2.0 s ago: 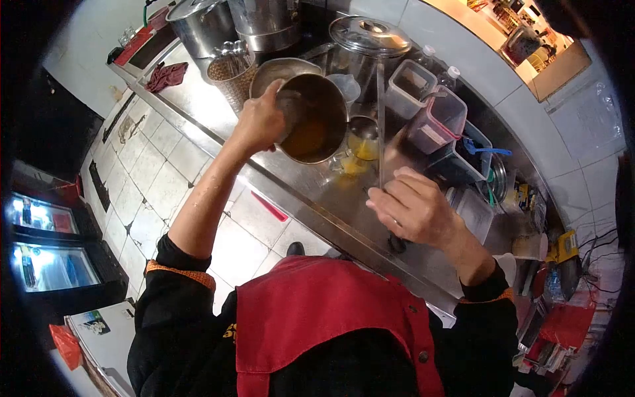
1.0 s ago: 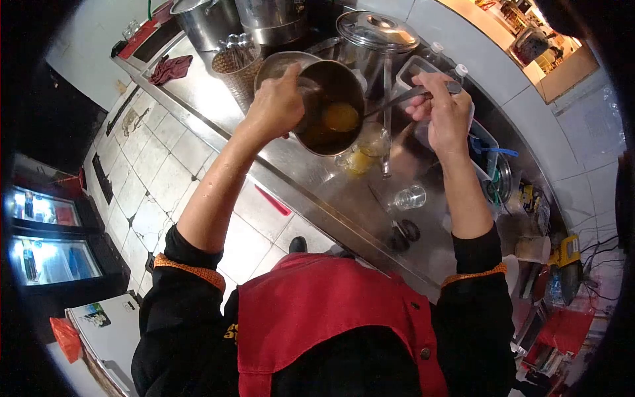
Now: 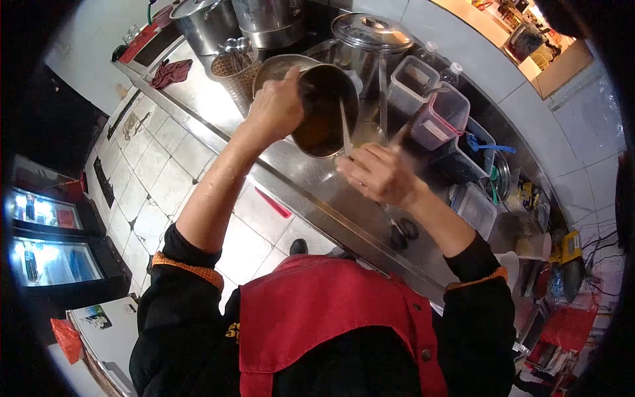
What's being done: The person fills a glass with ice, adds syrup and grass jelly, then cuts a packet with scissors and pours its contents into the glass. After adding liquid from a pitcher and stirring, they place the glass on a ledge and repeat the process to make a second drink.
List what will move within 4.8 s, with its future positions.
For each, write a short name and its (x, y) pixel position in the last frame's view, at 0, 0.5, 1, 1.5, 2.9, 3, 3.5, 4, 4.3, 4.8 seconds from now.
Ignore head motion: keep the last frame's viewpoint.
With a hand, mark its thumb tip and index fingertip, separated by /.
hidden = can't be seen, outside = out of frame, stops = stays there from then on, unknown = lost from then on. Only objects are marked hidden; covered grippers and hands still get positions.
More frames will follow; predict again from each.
small steel pot: (323, 110) (333, 106) (321, 106) (333, 97) (347, 92) (332, 91) (287, 134) (277, 138) (276, 136) (301, 140)
steel ladle with flat handle: (345, 129) (361, 116) (403, 113) (403, 138) (415, 128) (417, 130) (381, 152) (286, 153) (291, 139) (349, 138)
left hand: (293, 97)/(296, 72) (306, 90)/(306, 71) (287, 87)/(298, 58) (299, 84)/(306, 56) (315, 81)/(315, 48) (295, 79)/(299, 46) (251, 138)/(259, 123) (251, 145)/(257, 134) (250, 143)/(256, 129) (273, 141)/(279, 133)
right hand: (349, 176)/(346, 163) (392, 88)/(388, 93) (446, 92)/(439, 96) (409, 139)/(410, 137) (426, 128)/(423, 129) (409, 166)/(409, 157) (385, 223)/(381, 209) (326, 202)/(315, 195) (318, 197)/(320, 182) (406, 146)/(408, 125)

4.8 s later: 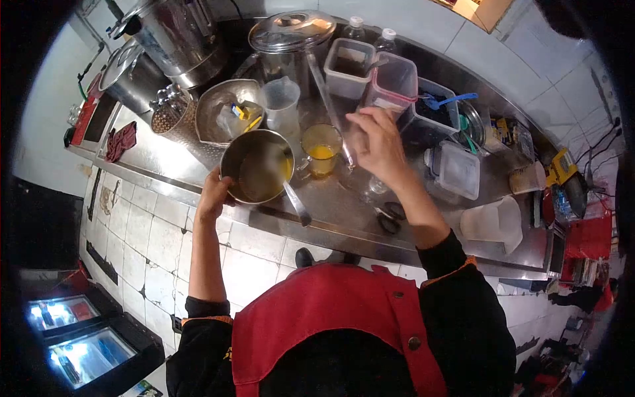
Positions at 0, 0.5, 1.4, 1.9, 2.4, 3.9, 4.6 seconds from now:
small shot glass: (378, 186) (378, 186) (389, 177) (334, 77) (328, 77) (350, 194) (346, 188)
small metal syrup ladle: (377, 64) (377, 64) (357, 58) (375, 48) (366, 39) (374, 70) (374, 70)
black-handled scissors: (385, 213) (385, 213) (385, 213) (385, 213) (385, 213) (385, 213) (412, 220)
left hand: (231, 179)/(235, 168) (219, 137)/(205, 123) (393, 190)/(383, 165) (344, 88)/(325, 67) (339, 89)/(318, 79) (359, 207)/(345, 184) (348, 206)/(323, 175)
right hand: (360, 138)/(355, 116) (404, 169)/(412, 152) (352, 52)/(357, 54) (385, 26)/(383, 27) outside (373, 91)/(378, 79) (407, 201)/(414, 198)

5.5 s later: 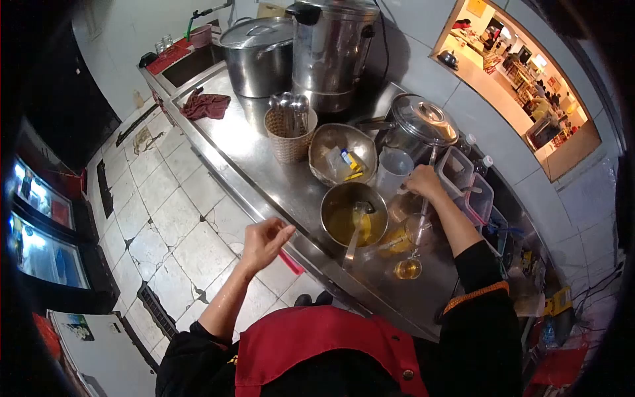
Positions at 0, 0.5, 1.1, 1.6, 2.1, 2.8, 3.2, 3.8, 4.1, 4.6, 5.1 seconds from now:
clear plastic measuring jug: (393, 172) (409, 133) (374, 59) outside (336, 14) outside (431, 29) (443, 212) (440, 246) (436, 258) (440, 260)
steel boiler lid with black knob: (335, 5) (335, 5) (337, 2) outside (225, 1) outside outside (340, 6) stops
left hand: (292, 228)/(287, 231) outside outside outside outside outside outside outside outside outside outside
right hand: (409, 185)/(412, 180) (433, 128)/(441, 129) (401, 57)/(408, 52) outside (323, 8)/(324, 7) outside (459, 6)/(463, 14) (473, 221)/(474, 219) (462, 248)/(464, 251) (457, 257)/(457, 261) (463, 257)/(462, 258)

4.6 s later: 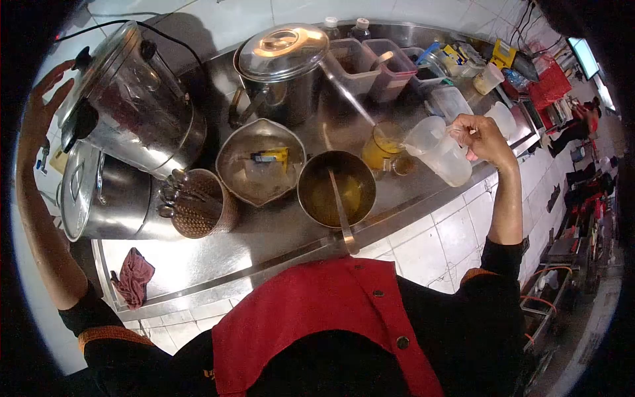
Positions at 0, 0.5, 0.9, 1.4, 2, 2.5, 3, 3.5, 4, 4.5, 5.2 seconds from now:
clear plastic measuring jug: (439, 150) (443, 147) (444, 145) (442, 145) (433, 140) (422, 103) stops
long metal stirring spoon: hidden hidden hidden hidden hidden hidden hidden hidden (238, 126) (434, 102) (399, 128)
left hand: (58, 93)/(64, 73) (66, 106)/(68, 83) (74, 132)/(70, 104) (80, 146)/(75, 116) (109, 157)/(103, 126) (207, 154)/(186, 132) (149, 244)/(143, 248) (155, 213)/(159, 215) (237, 137)/(231, 137) (382, 174)/(389, 151) (312, 203)/(309, 212)
right hand: (453, 132)/(454, 135) (457, 128)/(456, 128) (454, 123)/(455, 123) (452, 123)/(455, 125) (455, 123)/(457, 129) (445, 117)/(441, 118) (449, 95)/(444, 92) (450, 98)/(445, 93) (379, 153)/(346, 180) (431, 83)/(423, 93) (397, 133)/(396, 128)

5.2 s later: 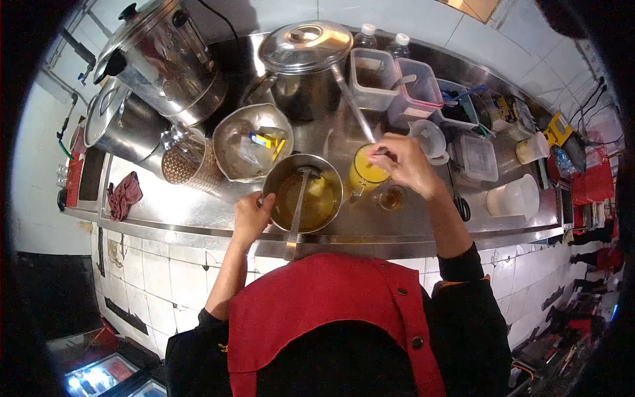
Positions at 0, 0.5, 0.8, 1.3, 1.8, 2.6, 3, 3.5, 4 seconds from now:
small steel pot: (303, 193) (306, 189) (312, 182) (323, 167) (286, 201) (159, 215) (157, 180) stops
long metal stirring spoon: (378, 157) (378, 156) (376, 155) (382, 149) (382, 150) (378, 148) (384, 141) (392, 143) (397, 153)
left hand: (273, 196)/(269, 204) (269, 190)/(270, 186) (273, 182)/(271, 172) (285, 171)/(283, 157) (245, 197)/(253, 182) (143, 234)/(140, 228) (146, 203)/(144, 200) (201, 161)/(201, 155) (372, 196)/(364, 182)
right hand: (373, 161)/(375, 155) (375, 154)/(377, 150) (372, 152)/(376, 150) (375, 149)/(379, 146) (378, 148)/(380, 146) (373, 146)/(377, 145) (377, 140)/(382, 139) (387, 141)/(392, 141) (396, 149)/(399, 149)

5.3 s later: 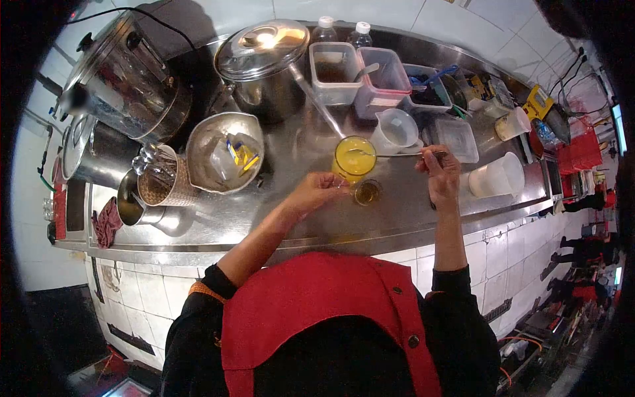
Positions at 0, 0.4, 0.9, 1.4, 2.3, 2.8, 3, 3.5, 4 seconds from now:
long metal stirring spoon: (395, 155) (393, 160) (395, 163) (396, 159) (223, 181) (239, 160) (272, 147) (391, 160) (393, 149)
left hand: (346, 193)/(349, 188) (345, 192)/(348, 188) (342, 194)/(343, 187) (325, 192)/(327, 184) (243, 241)/(248, 231) (244, 240)/(249, 231) (262, 234)/(267, 225) (323, 202)/(323, 190) (332, 195)/(328, 187)
right hand: (428, 154)/(424, 151) (431, 155)/(426, 154) (439, 153)/(434, 154) (439, 145)/(436, 146) (227, 180)/(223, 175) (254, 146)/(253, 144) (318, 126)/(313, 125) (415, 153)/(415, 150) (409, 143)/(410, 140)

